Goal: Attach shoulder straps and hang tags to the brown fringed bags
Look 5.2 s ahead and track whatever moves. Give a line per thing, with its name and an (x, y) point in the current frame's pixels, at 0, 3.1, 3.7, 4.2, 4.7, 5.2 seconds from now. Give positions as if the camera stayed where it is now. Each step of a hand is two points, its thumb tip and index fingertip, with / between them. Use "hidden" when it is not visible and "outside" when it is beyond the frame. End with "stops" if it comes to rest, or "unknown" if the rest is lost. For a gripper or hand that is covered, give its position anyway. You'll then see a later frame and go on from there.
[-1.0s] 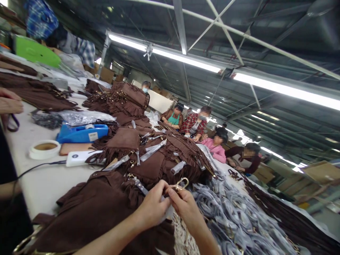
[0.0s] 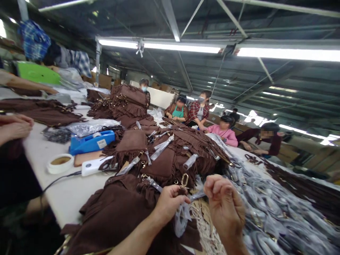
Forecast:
coiled shoulder strap in plastic wrap: (182, 216) (176, 207) (191, 231) outside outside outside
brown fringed bag: (120, 218) (120, 218) (120, 218) (136, 222) (139, 218) (141, 218)
left hand: (185, 199)/(187, 195) (179, 186)/(180, 196) outside outside outside (116, 243)/(131, 242)

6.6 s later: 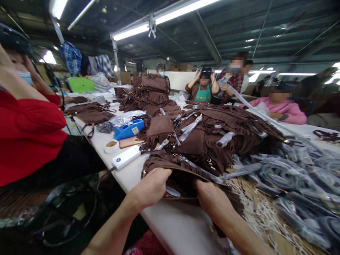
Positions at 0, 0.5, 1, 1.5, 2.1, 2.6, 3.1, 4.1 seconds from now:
coiled shoulder strap in plastic wrap: (227, 245) (219, 234) (225, 225) (220, 219) (213, 211) (210, 203) (208, 209) (197, 209)
brown fringed bag: (183, 183) (179, 180) (182, 176) (177, 174) stops
right hand: (205, 190)/(197, 192) (187, 184)/(179, 181) (198, 174)/(189, 172) (190, 168)/(185, 171) (182, 164)/(179, 169) (181, 166)/(180, 171) (178, 168)/(176, 174) (172, 166)/(173, 172)

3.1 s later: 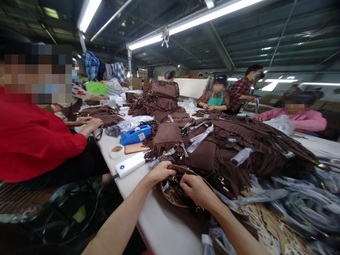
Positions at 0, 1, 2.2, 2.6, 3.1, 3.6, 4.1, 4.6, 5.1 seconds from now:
coiled shoulder strap in plastic wrap: (219, 242) (205, 240) (201, 244) (201, 242) (199, 240) (199, 237) (197, 232) (198, 231) (193, 232)
brown fringed bag: (182, 188) (181, 189) (180, 190) (179, 190) (181, 195) (185, 194) (186, 192) (186, 193) (183, 193)
left hand: (175, 174)/(176, 174) (168, 179)/(172, 178) (167, 178)/(172, 179) (168, 178)/(171, 180) (170, 175)/(174, 178) (189, 182)/(188, 185) (193, 189)/(193, 195) (192, 191)/(192, 197) (182, 185)/(181, 194)
right hand: (184, 184)/(182, 190) (178, 181)/(178, 188) (176, 181)/(173, 186) (176, 182)/(173, 185) (178, 180)/(173, 179) (188, 169)/(188, 176) (200, 159)/(192, 161) (188, 177)/(186, 181) (190, 180)/(187, 186)

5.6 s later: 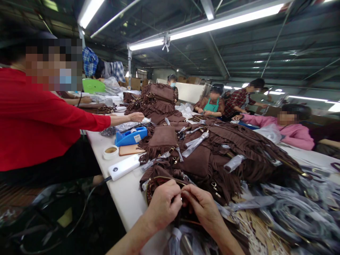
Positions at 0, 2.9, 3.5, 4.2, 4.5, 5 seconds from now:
brown fringed bag: (178, 198) (175, 210) (174, 207) (172, 206) (169, 205) (174, 213)
left hand: (177, 195)/(177, 204) outside outside outside/(227, 253) outside outside
right hand: (183, 191)/(180, 199) outside outside (229, 251)/outside outside outside

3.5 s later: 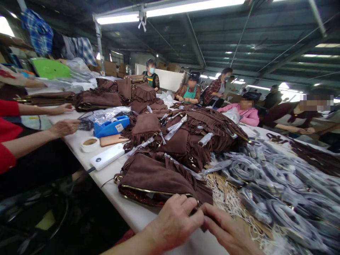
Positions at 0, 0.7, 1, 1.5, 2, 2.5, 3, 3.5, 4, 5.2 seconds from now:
brown fringed bag: (159, 181) (157, 180) (155, 180) (160, 186) (162, 184) (160, 186) (161, 186) (162, 191) (166, 191) (169, 180)
left hand: (197, 219)/(197, 217) (198, 206)/(198, 201) (201, 202)/(196, 204) (192, 207)/(194, 210) (175, 194)/(176, 200) (190, 212)/(189, 211) (192, 221)/(190, 222) (194, 241)/(199, 235) (184, 221)/(191, 226) (145, 189)/(154, 175)
right hand: (200, 215)/(201, 227) (200, 199)/(205, 214) (201, 203)/(204, 214) (204, 209)/(204, 217) (209, 212)/(212, 225) (209, 213)/(210, 221) (205, 217)/(209, 229) (209, 232)/(200, 235) (215, 215)/(208, 214) (244, 208)/(237, 210)

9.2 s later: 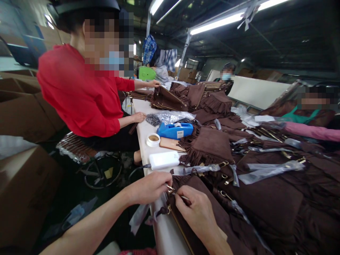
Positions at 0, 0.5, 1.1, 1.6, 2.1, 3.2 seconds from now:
brown hang tag with string: (222, 234) (219, 235) (218, 235) (191, 227) (186, 220) (185, 224)
left hand: (167, 189)/(169, 192) (162, 194)/(168, 196) (165, 194)/(170, 189) (180, 180)/(187, 181) (165, 183)/(171, 186) (168, 189)/(171, 185)
right hand: (180, 195)/(180, 205) (175, 199)/(174, 207) (173, 199)/(170, 203) (178, 190)/(176, 194) (179, 191)/(176, 197) (171, 188)/(170, 197)

